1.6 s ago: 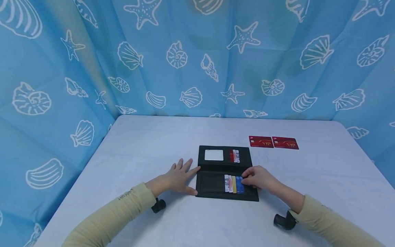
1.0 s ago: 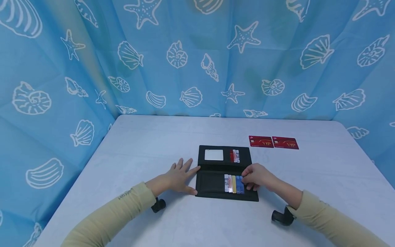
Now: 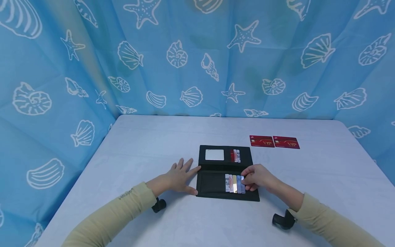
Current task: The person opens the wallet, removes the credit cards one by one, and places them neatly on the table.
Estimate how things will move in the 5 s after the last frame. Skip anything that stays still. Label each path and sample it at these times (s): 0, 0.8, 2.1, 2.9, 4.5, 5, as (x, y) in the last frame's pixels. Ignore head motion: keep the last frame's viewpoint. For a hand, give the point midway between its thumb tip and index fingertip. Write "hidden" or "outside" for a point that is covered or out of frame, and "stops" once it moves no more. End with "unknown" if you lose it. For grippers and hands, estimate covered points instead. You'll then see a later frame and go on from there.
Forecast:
blue VIP card: (243, 185) (246, 185) (258, 184) (281, 170) hidden hidden
right hand: (242, 176) (247, 176) (268, 174) (291, 162) unknown

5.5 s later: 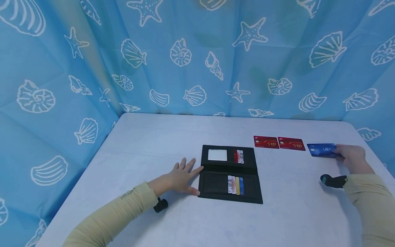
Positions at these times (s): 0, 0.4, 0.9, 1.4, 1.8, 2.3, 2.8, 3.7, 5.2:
blue VIP card: (323, 150) (321, 147) (318, 145) stops
right hand: (336, 147) (332, 146) (328, 145) (326, 146) (324, 146) unknown

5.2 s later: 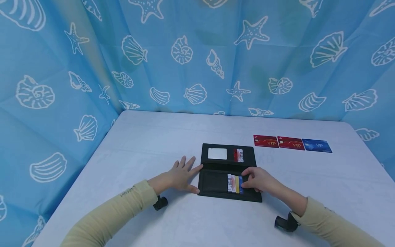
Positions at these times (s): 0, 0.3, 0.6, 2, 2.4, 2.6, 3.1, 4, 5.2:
blue VIP card: (241, 185) (241, 185) (241, 185) (242, 186) (245, 186) (247, 186) (255, 187) (275, 169) (271, 155)
right hand: (242, 178) (243, 178) (243, 178) (241, 178) (247, 179) (252, 179) (265, 179) (286, 163) (279, 152)

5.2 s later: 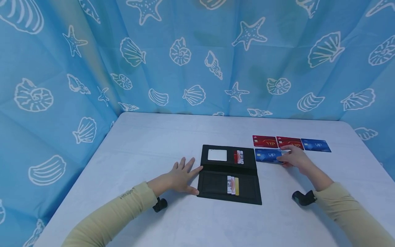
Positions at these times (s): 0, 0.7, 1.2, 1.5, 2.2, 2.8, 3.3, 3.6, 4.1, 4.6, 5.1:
right hand: (278, 152) (278, 152) (277, 153) (277, 152) (276, 153) (274, 153) (261, 161) (254, 166) (243, 174) (239, 178) (238, 178)

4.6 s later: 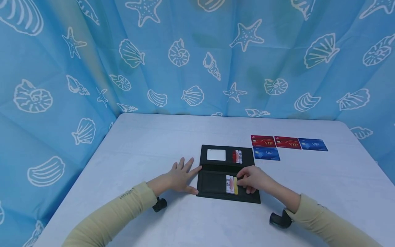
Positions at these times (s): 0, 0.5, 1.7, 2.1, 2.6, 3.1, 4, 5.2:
gold card: (236, 186) (236, 186) (236, 185) (238, 185) (243, 186) (248, 186) (255, 186) (275, 173)
right hand: (237, 178) (237, 177) (236, 178) (239, 178) (246, 179) (254, 180) (265, 178) (285, 166)

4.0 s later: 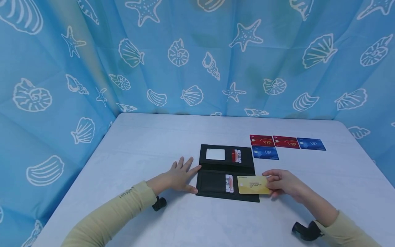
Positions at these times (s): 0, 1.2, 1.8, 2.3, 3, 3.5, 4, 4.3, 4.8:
gold card: (254, 185) (274, 172) (285, 161) (291, 156) stops
right hand: (264, 177) (284, 165) (294, 154) (301, 149) (304, 149) (302, 149) (300, 152) stops

